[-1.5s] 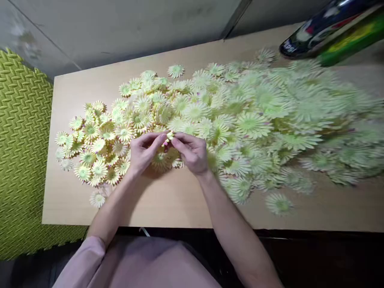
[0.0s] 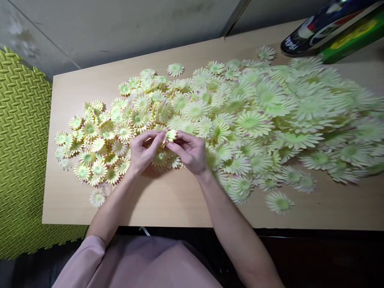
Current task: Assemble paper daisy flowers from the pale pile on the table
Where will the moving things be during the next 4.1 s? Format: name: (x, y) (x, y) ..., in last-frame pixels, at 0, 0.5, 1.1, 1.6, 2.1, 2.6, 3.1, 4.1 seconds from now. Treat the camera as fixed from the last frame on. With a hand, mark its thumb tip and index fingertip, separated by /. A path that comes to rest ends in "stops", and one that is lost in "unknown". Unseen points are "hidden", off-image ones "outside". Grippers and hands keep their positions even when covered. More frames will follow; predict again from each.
left hand: (165, 136)/(166, 138) (164, 134)/(164, 136) (166, 138)/(165, 134) (161, 135)/(161, 135) (160, 135)/(159, 129) (166, 138)/(166, 139) (164, 137)/(164, 140) (144, 129)/(141, 119)
right hand: (167, 144)/(169, 147) (168, 145)/(170, 148) (171, 139)/(171, 140) (169, 142)/(170, 146) (172, 139)/(172, 141) (168, 142)/(170, 146) (168, 144)/(169, 145) (173, 138)/(173, 139)

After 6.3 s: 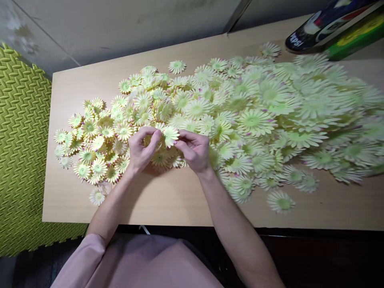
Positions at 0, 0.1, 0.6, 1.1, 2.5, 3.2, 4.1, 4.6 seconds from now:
stack of pale paper daisies: (170, 135) (170, 135) (171, 135) (175, 133) (171, 137) (168, 134) (178, 126) (171, 129)
left hand: (162, 133)/(162, 138) (164, 134)/(163, 137) (168, 136)/(166, 140) (143, 125)/(141, 117) (166, 133)/(163, 139) (161, 130)/(159, 138) (134, 123)/(135, 117) (170, 138)/(169, 134)
right hand: (173, 141)/(171, 145) (173, 141)/(171, 145) (170, 142)/(170, 146) (178, 137)/(178, 143) (170, 143)/(171, 146) (165, 146)/(170, 145) (184, 130)/(192, 125) (173, 137)/(178, 128)

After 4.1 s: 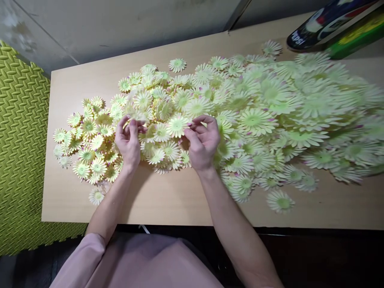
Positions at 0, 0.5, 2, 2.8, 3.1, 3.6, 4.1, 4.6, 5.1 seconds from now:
stack of pale paper daisies: (178, 126) (171, 128) (176, 132) (174, 128) (174, 128) (174, 127) (170, 135) (184, 123) (169, 134)
left hand: (134, 122)/(135, 116) (170, 138)/(169, 133) (152, 128)/(148, 116) (167, 141)/(168, 135) (168, 141)/(169, 135) (169, 143)/(171, 135) (169, 137)/(166, 134) (160, 131)/(156, 132) (170, 139)/(165, 127)
right hand: (184, 129)/(192, 124) (173, 137)/(178, 127) (184, 134)/(188, 122) (174, 138)/(174, 137) (171, 140)/(175, 136) (172, 139)/(174, 138) (176, 139)/(176, 143) (198, 124)/(200, 125) (174, 141)/(173, 136)

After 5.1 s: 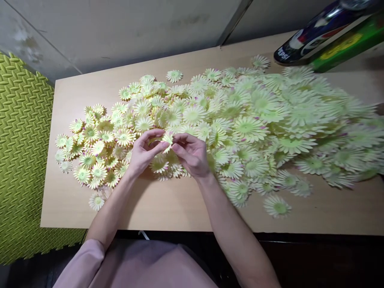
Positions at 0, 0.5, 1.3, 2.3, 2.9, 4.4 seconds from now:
left hand: (169, 145)/(164, 133) (166, 146)/(158, 138) (168, 143)/(166, 144) (167, 141)/(165, 145) (169, 144)/(167, 147) (168, 144)/(164, 149)
right hand: (172, 147)/(172, 142) (168, 151)/(171, 142) (170, 145)/(170, 142) (178, 141)/(174, 140) (175, 143)/(175, 145) (168, 146)/(172, 144)

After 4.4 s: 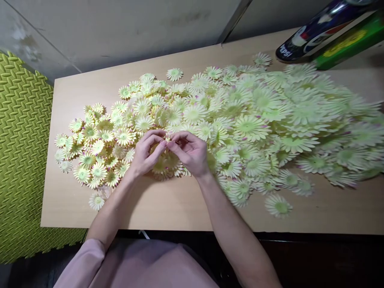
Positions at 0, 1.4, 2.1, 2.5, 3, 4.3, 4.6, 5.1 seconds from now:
left hand: (167, 144)/(164, 148) (168, 147)/(165, 149) (160, 138)/(157, 132) (167, 145)/(172, 138) (167, 145)/(172, 140) (166, 143)/(169, 136) stops
right hand: (167, 145)/(172, 144) (169, 142)/(172, 141) (171, 141)/(171, 141) (174, 143)/(171, 142) (172, 143)/(168, 145) (176, 140)/(171, 145) (174, 142)/(171, 142) (170, 146)/(168, 144)

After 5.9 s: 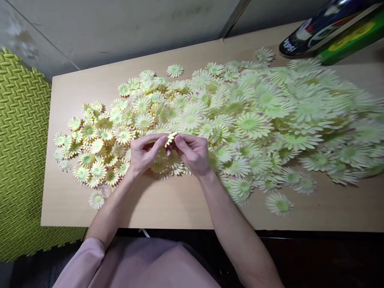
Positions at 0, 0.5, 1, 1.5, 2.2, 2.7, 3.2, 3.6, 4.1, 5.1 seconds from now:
stack of pale paper daisies: (171, 138) (168, 139) (166, 139) (180, 126) (169, 138) stops
left hand: (167, 140)/(169, 137) (166, 139)/(165, 139) (171, 143)/(162, 140) (143, 128)/(136, 128) (166, 140)/(169, 136) (167, 141)/(170, 137) (168, 142)/(171, 137) (167, 141)/(170, 137) (166, 140)/(167, 139) (167, 142)/(165, 139)
right hand: (175, 140)/(167, 145) (170, 144)/(167, 143) (169, 143)/(164, 146) (190, 129)/(185, 135) (172, 140)/(167, 143) (174, 140)/(168, 145) (172, 141)/(169, 144) stops

